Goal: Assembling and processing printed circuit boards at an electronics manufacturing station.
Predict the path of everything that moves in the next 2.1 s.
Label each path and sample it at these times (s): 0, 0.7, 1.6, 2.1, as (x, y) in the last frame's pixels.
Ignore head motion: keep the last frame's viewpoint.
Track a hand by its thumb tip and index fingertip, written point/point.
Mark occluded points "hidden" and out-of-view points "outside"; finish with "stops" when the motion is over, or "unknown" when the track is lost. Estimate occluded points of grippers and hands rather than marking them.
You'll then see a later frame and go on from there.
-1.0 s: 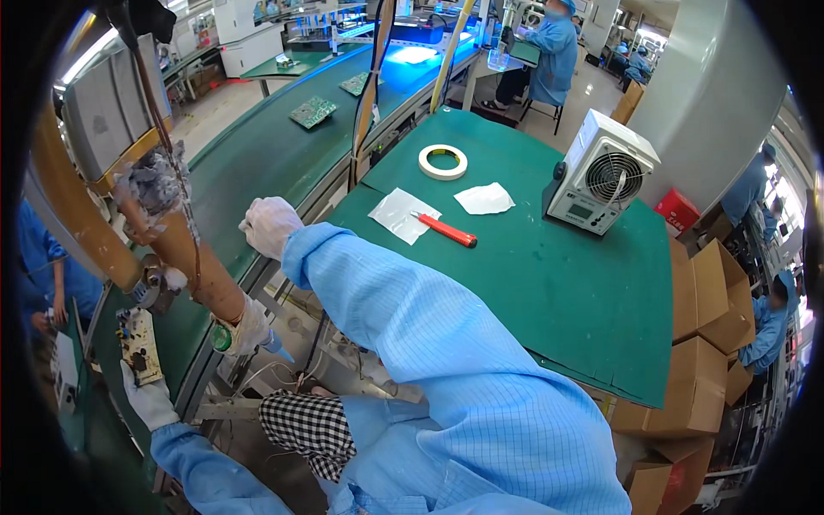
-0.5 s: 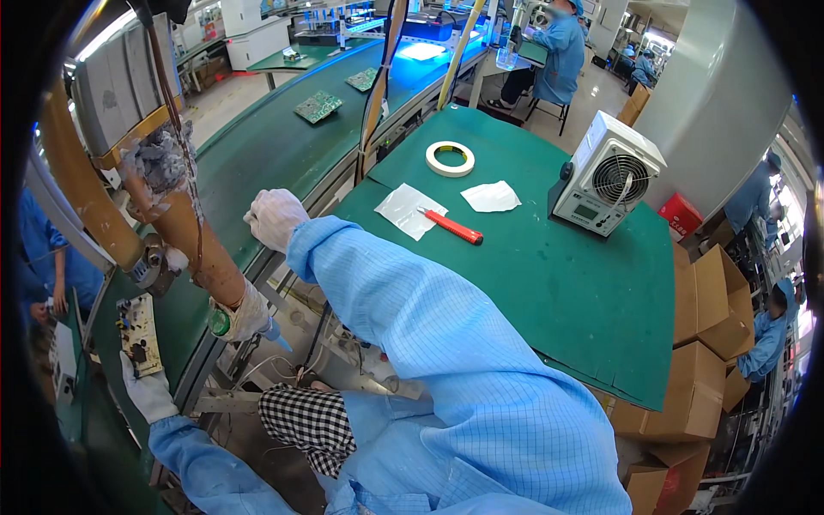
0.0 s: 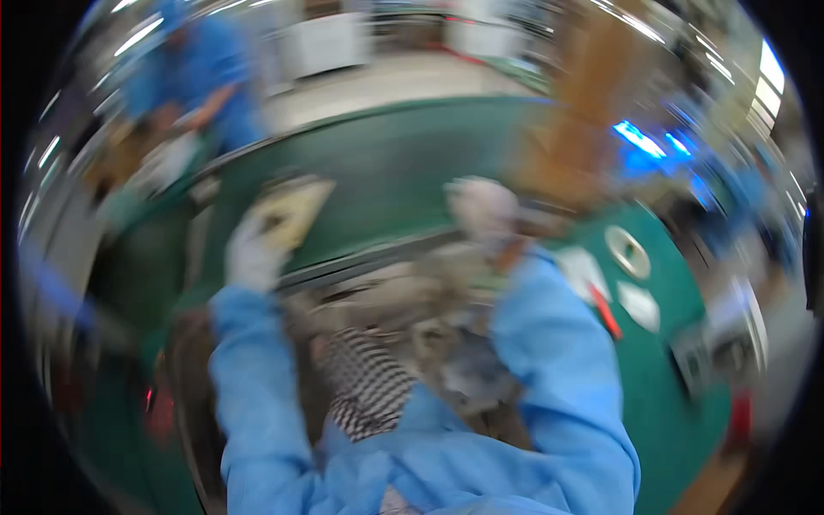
beige circuit board with components: (294, 210) (280, 209) (278, 212) (270, 209)
left hand: (281, 235)/(277, 211) (257, 211)/(266, 193) (243, 215)/(263, 204) (237, 214)/(256, 207)
right hand: (455, 212)/(462, 225) (459, 181)/(466, 181) (455, 189)/(462, 194) (452, 190)/(458, 195)

